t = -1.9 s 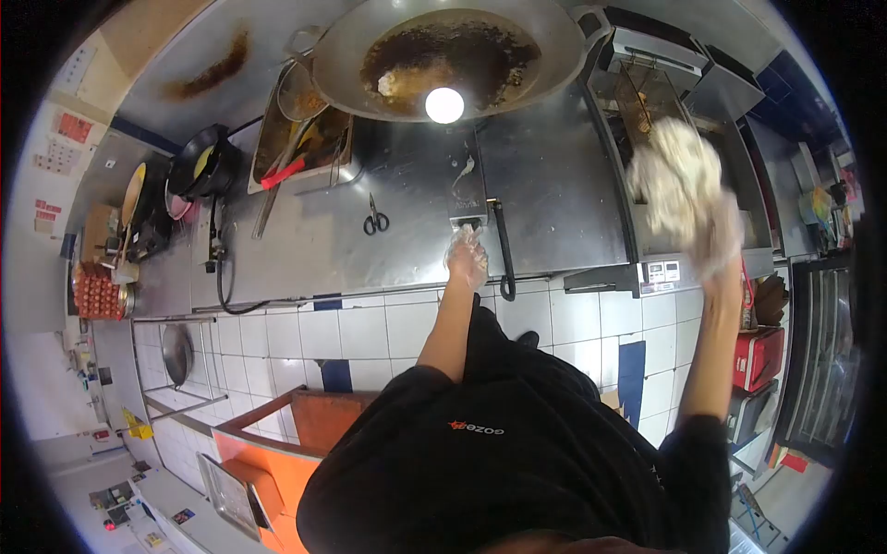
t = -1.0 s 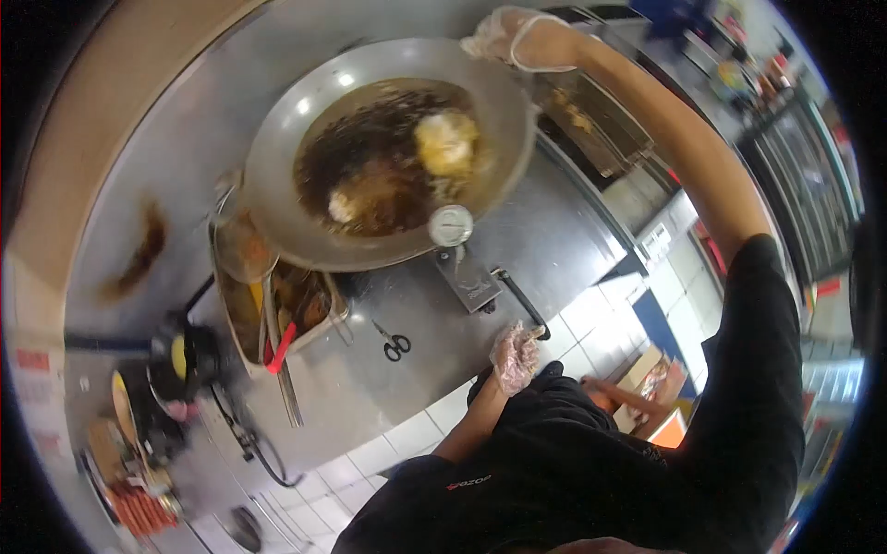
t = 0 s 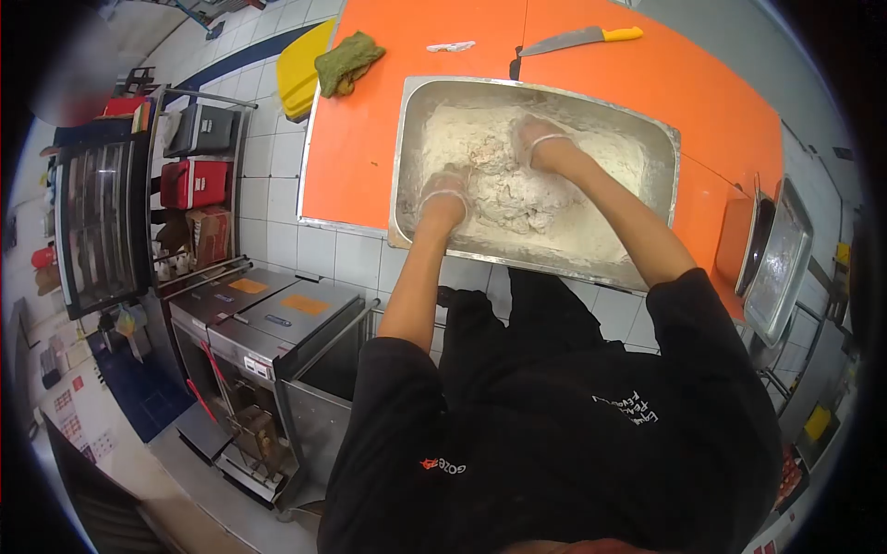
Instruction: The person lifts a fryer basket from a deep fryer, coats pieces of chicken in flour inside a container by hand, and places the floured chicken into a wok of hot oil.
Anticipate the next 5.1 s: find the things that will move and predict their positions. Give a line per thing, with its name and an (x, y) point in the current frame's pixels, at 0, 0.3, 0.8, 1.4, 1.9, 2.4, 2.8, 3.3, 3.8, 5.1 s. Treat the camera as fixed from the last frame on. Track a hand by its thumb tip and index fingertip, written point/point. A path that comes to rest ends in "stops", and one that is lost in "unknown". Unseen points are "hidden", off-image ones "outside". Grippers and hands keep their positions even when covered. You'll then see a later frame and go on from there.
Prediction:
floured chicken piece: (527, 198) (533, 190) (547, 179) (533, 174) (518, 212) (223, 443) outside (376, 550) hidden hidden
left hand: (464, 193)/(464, 174) (456, 190)/(452, 178) (470, 174)/(488, 167) (509, 174)/(526, 173) (462, 252)/(476, 240) (345, 423)/(347, 417) (340, 462)/(341, 454) (355, 469)/(347, 452) (346, 414)/(347, 399) (471, 166)/(456, 157)
right hand: (524, 149)/(527, 138) (542, 160)/(547, 145) (551, 176)/(540, 168) (536, 184)/(527, 168) (502, 197)/(496, 193) (215, 448)/(207, 438) outside outside/(366, 553) (232, 520)/(234, 516) (528, 186)/(520, 163)

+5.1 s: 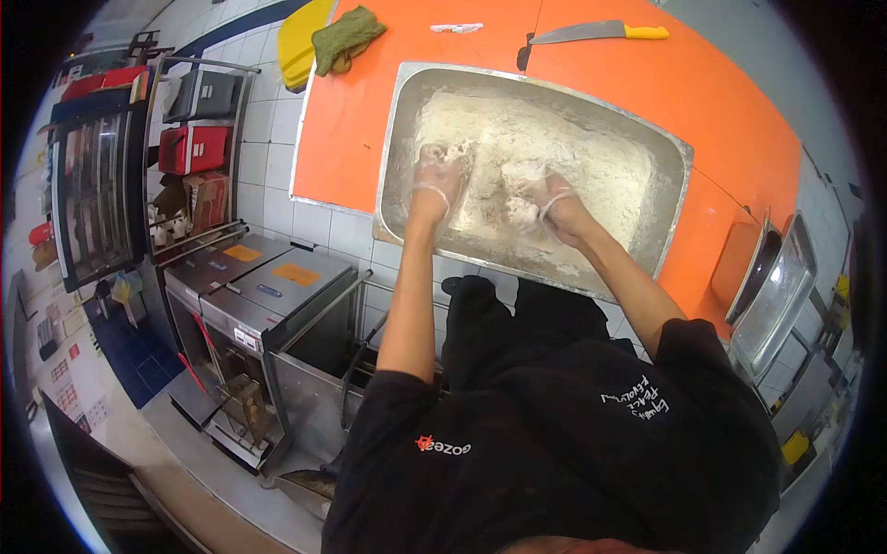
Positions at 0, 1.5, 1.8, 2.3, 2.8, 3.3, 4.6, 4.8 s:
floured chicken piece: (524, 191) (277, 365) (260, 507) (318, 498) hidden hidden hidden hidden
floured chicken piece: hidden hidden hidden hidden hidden hidden (555, 196) (581, 225)
left hand: (463, 162)/(449, 150) (366, 399)/(373, 391) (366, 448)/(366, 439) (387, 443)/(378, 436) (365, 437)/(362, 429) (397, 249)/(399, 236) (522, 211)/(504, 200) (584, 226)/(566, 212)
right hand: (519, 192)/(515, 165) (260, 378)/(254, 348) (253, 509)/(243, 507) (311, 504)/(312, 502) (247, 539)/(249, 537) (469, 194)/(467, 174) (572, 210)/(571, 180) (580, 242)/(582, 204)

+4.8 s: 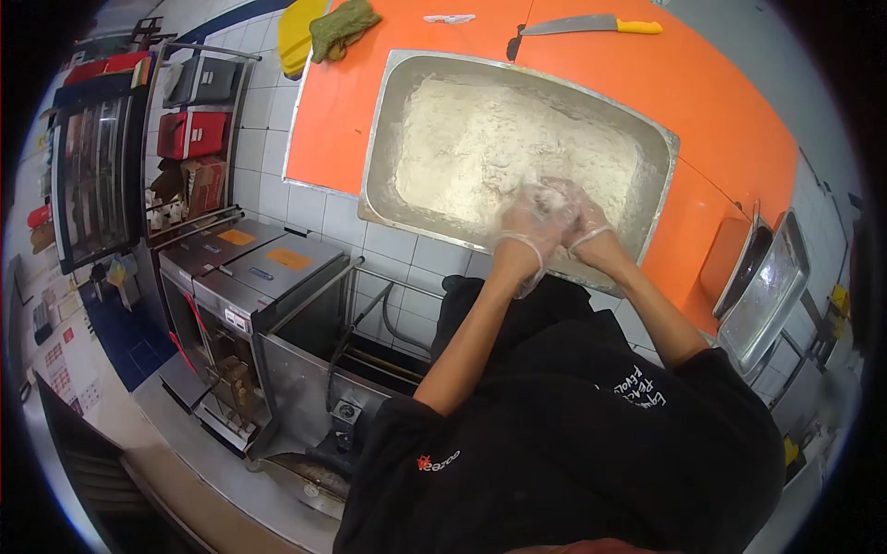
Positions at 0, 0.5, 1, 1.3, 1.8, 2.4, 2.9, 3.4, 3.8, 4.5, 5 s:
floured chicken piece: (553, 201) (575, 206) (535, 186) (522, 185) (333, 290) (312, 536) (358, 508) hidden hidden hidden hidden
floured chicken piece: hidden hidden hidden hidden hidden hidden hidden hidden (485, 227) (541, 158) (553, 170)
left hand: (555, 201)/(538, 189) (489, 183)/(490, 170) (518, 188)/(504, 177) (441, 239)/(430, 229) (376, 375)/(372, 367) (375, 457)/(375, 452) (383, 463)/(382, 457) (366, 415)/(361, 409) (381, 289)/(373, 275) (517, 202)/(504, 175) (623, 262)/(610, 255)
right hand: (553, 218)/(553, 181) (570, 211)/(576, 188) (533, 199)/(531, 163) (534, 187)/(531, 150) (326, 298)/(306, 259) (307, 542)/(306, 539) (349, 513)/(351, 511) (247, 542)/(249, 538) (417, 177)/(426, 161) (565, 157)/(564, 130) (568, 172)/(580, 152)

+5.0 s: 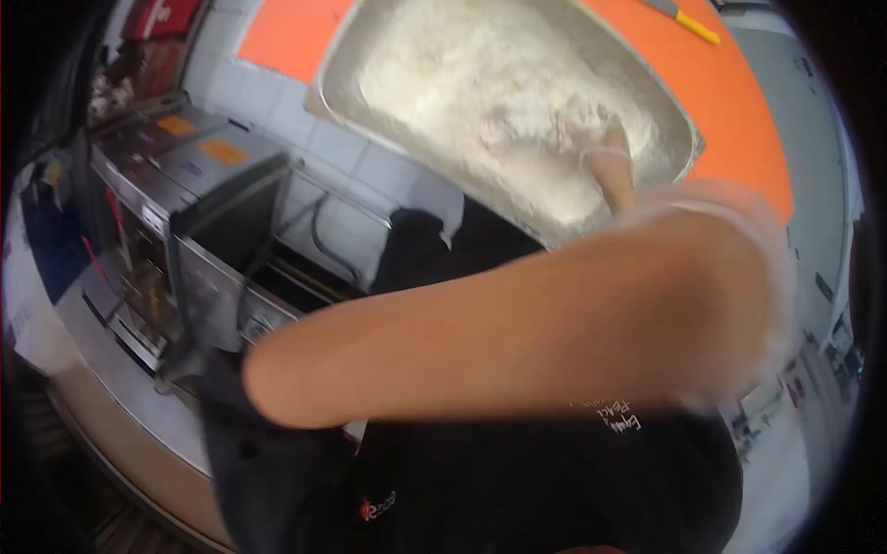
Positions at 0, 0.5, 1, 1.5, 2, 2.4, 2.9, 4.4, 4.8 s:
floured chicken piece: (561, 122) (562, 120) (574, 130) (575, 143) (581, 139) (581, 172) (566, 169) (577, 165) (575, 155)
left hand: (643, 270)/(625, 252) (655, 338)/(650, 317) (504, 122)/(507, 97) (507, 108)/(491, 106) (532, 122)/(515, 112) (524, 129)/(512, 121) (493, 139)/(491, 134) (576, 162)/(564, 140) (528, 138)/(524, 119)
right hand: (581, 131)/(600, 116) (586, 133)/(603, 119) (580, 135)/(593, 114) (583, 155)/(602, 126) (582, 162)/(594, 125) (583, 185)/(588, 159) (577, 177)/(587, 142) (581, 158)/(574, 150) (599, 158)/(603, 152)

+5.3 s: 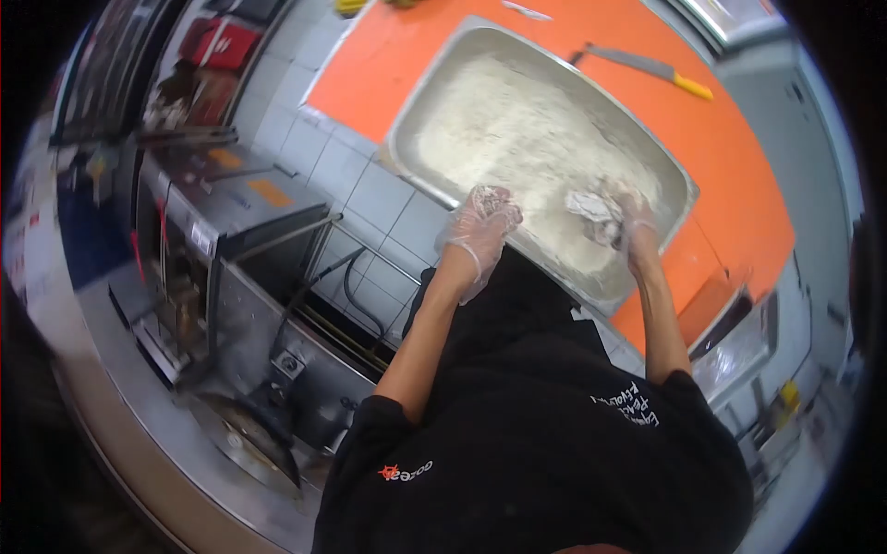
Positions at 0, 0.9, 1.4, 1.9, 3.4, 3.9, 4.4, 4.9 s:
floured chicken piece: (595, 213) (191, 481) (238, 465) (243, 475) hidden hidden hidden hidden
left hand: (514, 209)/(510, 195) (319, 409)/(317, 398) (326, 397)/(322, 388) (320, 393)/(317, 384) (547, 213)/(529, 165) (541, 209)/(541, 209) (527, 209)/(544, 198) (472, 146)/(514, 155)
right hand: (622, 191)/(617, 182) (162, 463)/(167, 451) (241, 453)/(244, 446) (202, 470)/(202, 473) (547, 196)/(540, 198) (563, 201)/(557, 185) (567, 179)/(562, 181) (536, 179)/(531, 159)

